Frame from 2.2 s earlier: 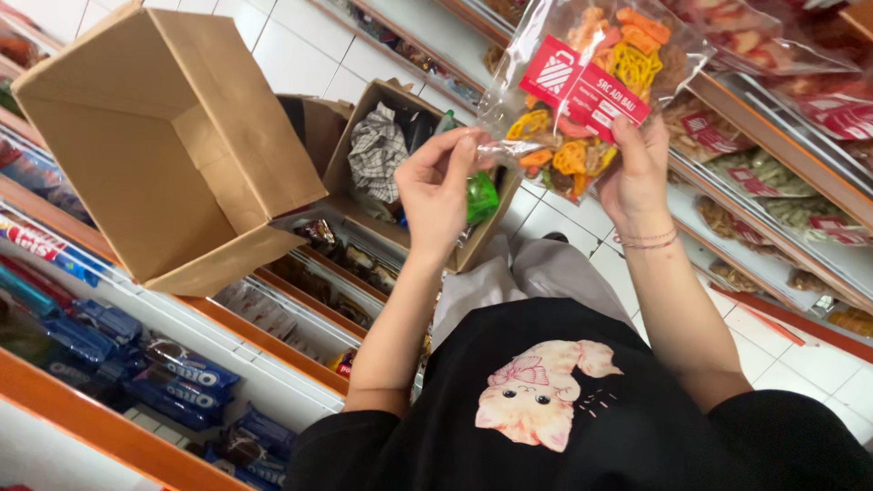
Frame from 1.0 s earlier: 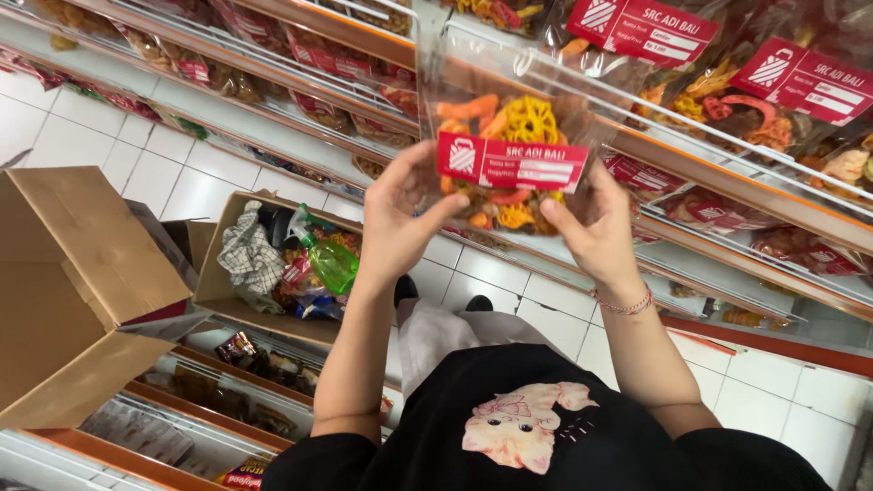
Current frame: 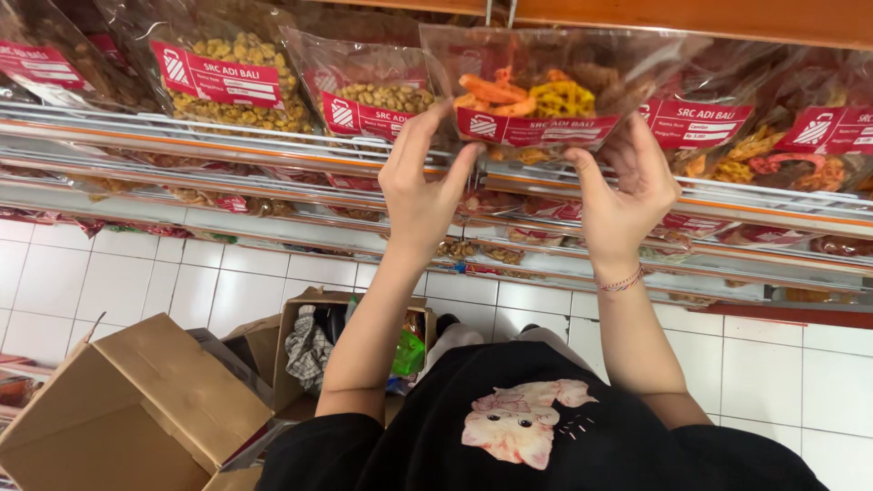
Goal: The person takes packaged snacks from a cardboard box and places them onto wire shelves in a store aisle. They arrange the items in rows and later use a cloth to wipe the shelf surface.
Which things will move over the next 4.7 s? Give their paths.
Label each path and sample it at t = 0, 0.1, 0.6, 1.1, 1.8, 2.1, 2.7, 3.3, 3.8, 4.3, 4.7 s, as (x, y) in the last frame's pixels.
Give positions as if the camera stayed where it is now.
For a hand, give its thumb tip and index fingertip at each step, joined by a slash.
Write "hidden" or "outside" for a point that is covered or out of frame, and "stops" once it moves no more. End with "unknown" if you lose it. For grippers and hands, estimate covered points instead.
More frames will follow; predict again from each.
clear bag of colorful snacks with red label: (539, 106) (539, 97) (538, 99) (530, 91) stops
clear bag of colorful snacks with red label: (362, 365) (362, 365) (362, 365) (362, 365) (362, 365) (362, 365) (362, 365) (362, 365) (362, 365) (364, 361) (336, 384)
left hand: (474, 146)/(447, 106) (474, 145)/(442, 101) (488, 150)/(512, 101) (482, 147)/(489, 113) (504, 187)/(501, 150) (506, 182)/(498, 142) (497, 167)/(492, 115) (403, 313)/(391, 296) (385, 374)/(377, 374) (389, 365)/(390, 366) (357, 404)/(364, 400)
right hand: (578, 145)/(628, 102) (577, 141)/(628, 97) (563, 152)/(633, 88) (562, 146)/(606, 95) (523, 193)/(536, 141) (532, 189)/(538, 133) (521, 182)/(549, 122) (405, 290)/(391, 279) (375, 332)/(363, 330) (381, 360)/(368, 327) (392, 338)/(382, 327)

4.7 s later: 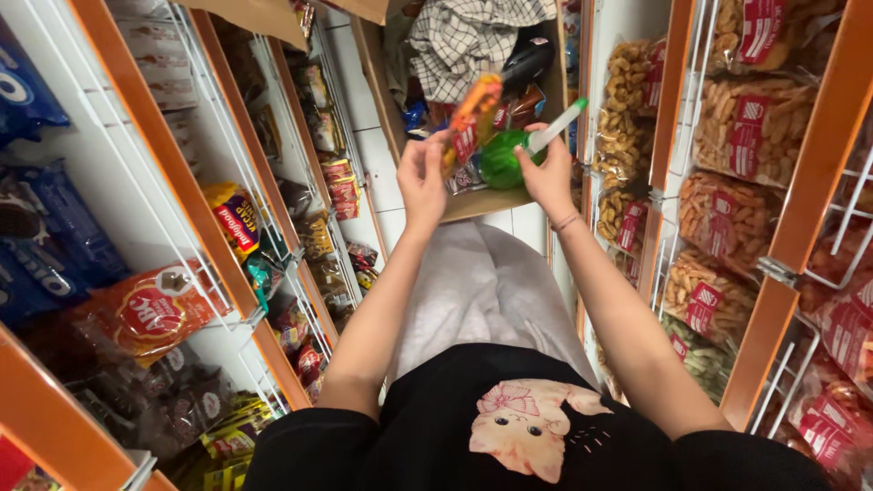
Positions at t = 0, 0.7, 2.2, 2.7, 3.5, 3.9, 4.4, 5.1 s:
clear bag of colorful snacks with red label: (469, 123) (544, 168) outside outside outside outside outside outside
green spray bottle: (511, 155) (532, 134) stops
left hand: (435, 146)/(441, 153) (520, 172)/(526, 166) outside outside outside outside outside outside
right hand: (519, 149)/(531, 130) (530, 179)/(553, 104) outside outside outside outside outside outside

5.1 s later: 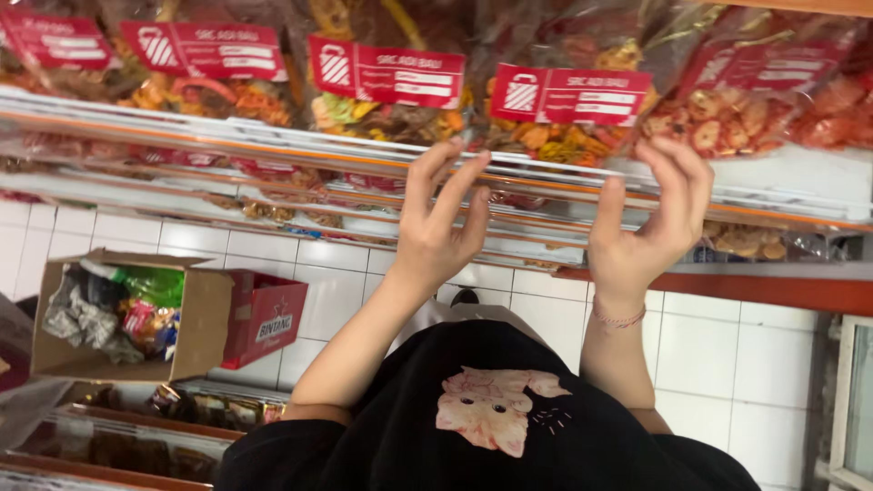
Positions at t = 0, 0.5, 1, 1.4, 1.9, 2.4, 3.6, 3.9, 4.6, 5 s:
clear bag of colorful snacks with red label: (139, 319) (139, 319) (139, 319) (139, 319) (139, 319) (148, 326) outside outside (216, 261) (307, 307)
left hand: (482, 189)/(484, 156) (286, 264)/(265, 250) (108, 329)/(91, 322) (159, 344)/(152, 339) (181, 332)/(171, 344) (161, 335)/(172, 337) outside outside (60, 302)/(140, 278) (202, 319)/(256, 272)
right hand: (607, 176)/(634, 154) (307, 250)/(305, 232) (84, 309)/(69, 307) (112, 305)/(104, 306) (154, 305)/(146, 306) (167, 314)/(162, 313) (9, 211)/(13, 215) (54, 201)/(52, 205) (252, 322)/(269, 261) (400, 332)/(389, 281)

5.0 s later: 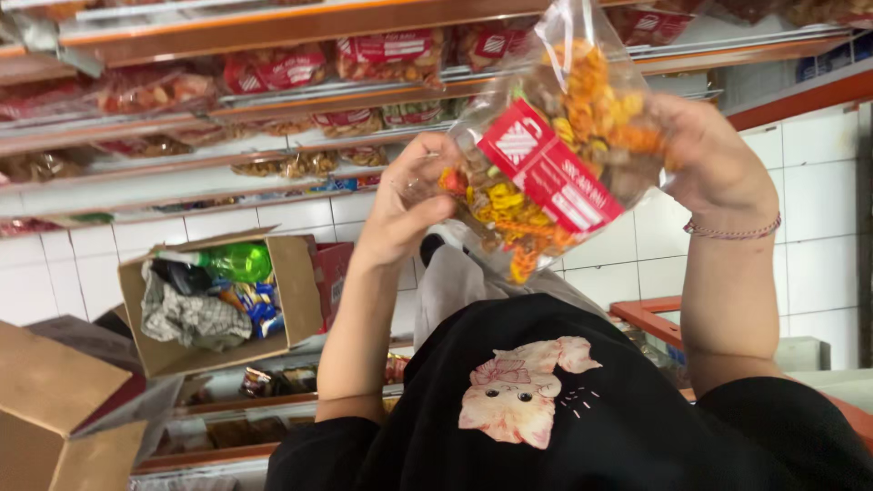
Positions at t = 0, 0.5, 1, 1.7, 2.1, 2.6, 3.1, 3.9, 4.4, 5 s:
clear bag of colorful snacks with red label: (557, 150) (558, 107) (597, 78) (863, 33) outside outside outside outside outside hidden
left hand: (440, 198)/(449, 151) (463, 208)/(468, 122) (578, 115)/(566, 58) (814, 41)/outside outside outside outside outside (589, 121)/(597, 95) (312, 378)/(285, 385)
right hand: (678, 141)/(612, 113) (566, 174)/(659, 68) (661, 124)/(691, 67) outside outside outside outside outside (648, 86)/(673, 60) (313, 275)/(295, 271)

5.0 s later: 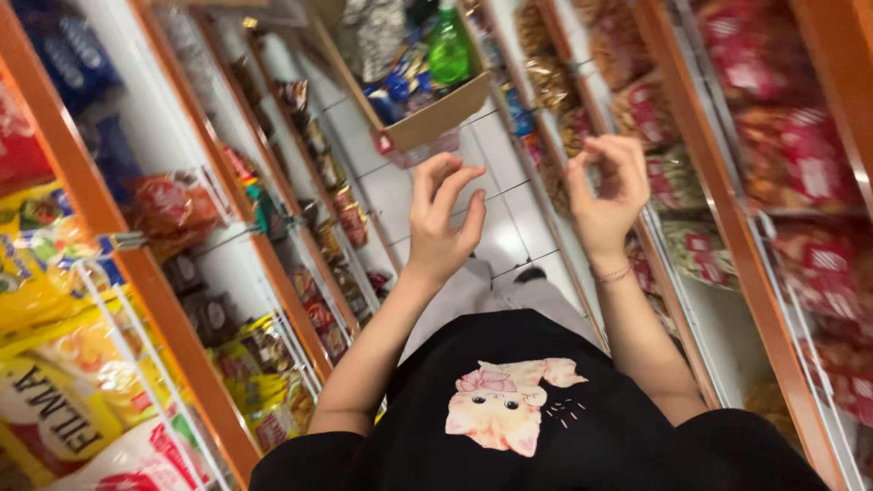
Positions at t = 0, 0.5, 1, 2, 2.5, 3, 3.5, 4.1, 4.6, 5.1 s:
clear bag of colorful snacks with red label: hidden hidden hidden (392, 15) (371, 5) outside outside outside outside outside
left hand: (479, 190)/(478, 169) (392, 141)/(384, 120) (405, 56)/(380, 13) (399, 46)/(391, 61) (384, 26)/(386, 37) outside outside outside outside outside
right hand: (575, 156)/(588, 139) (491, 60)/(493, 40) (454, 28)/outside (457, 35)/(461, 3) (458, 39)/(458, 9) outside outside (471, 5)/outside (566, 35)/(621, 14) (872, 78)/outside

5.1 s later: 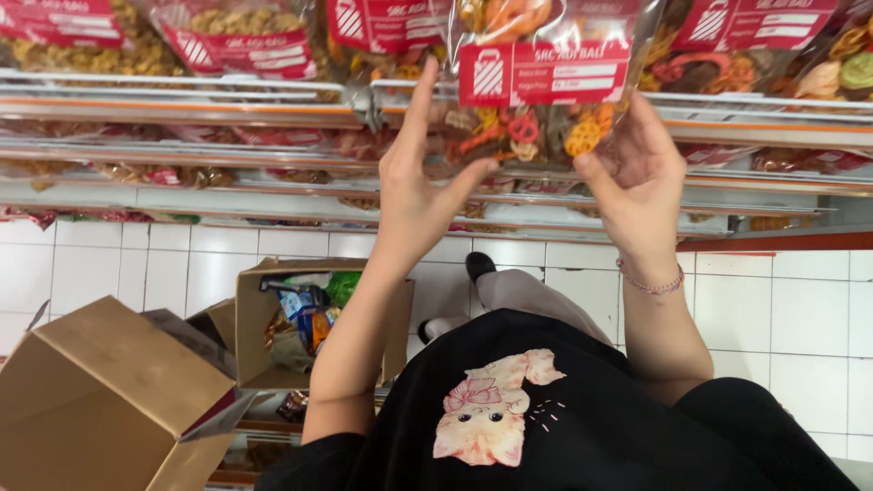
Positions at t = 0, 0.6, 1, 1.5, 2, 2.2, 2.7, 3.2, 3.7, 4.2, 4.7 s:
clear bag of colorful snacks with red label: (539, 75) outside (598, 12) (586, 24) (595, 33) hidden hidden hidden hidden hidden hidden
checkered cloth: (343, 355) (343, 355) (343, 355) (343, 355) (343, 355) (343, 355) (343, 355) (343, 355) (340, 354) (338, 352) (265, 364)
left hand: (493, 161)/(429, 64) (533, 67)/(510, 34) (503, 74)/(495, 41) (478, 70)/(478, 51) (366, 182)/(340, 153) (322, 262)/(280, 246) (323, 355)/(303, 346) (300, 330)/(292, 330) (351, 336)/(319, 340) (357, 352)/(359, 346) (279, 364)/(268, 358)
right hand: (579, 155)/(625, 85) (616, 64)/(669, 34) (634, 63)/(657, 41) (639, 74)/(650, 57) (508, 163)/(514, 149) (389, 223)/(383, 211) (315, 308)/(307, 305) (335, 327)/(326, 325) (354, 343)/(343, 326) (357, 314)/(342, 289) (336, 282)/(331, 270)

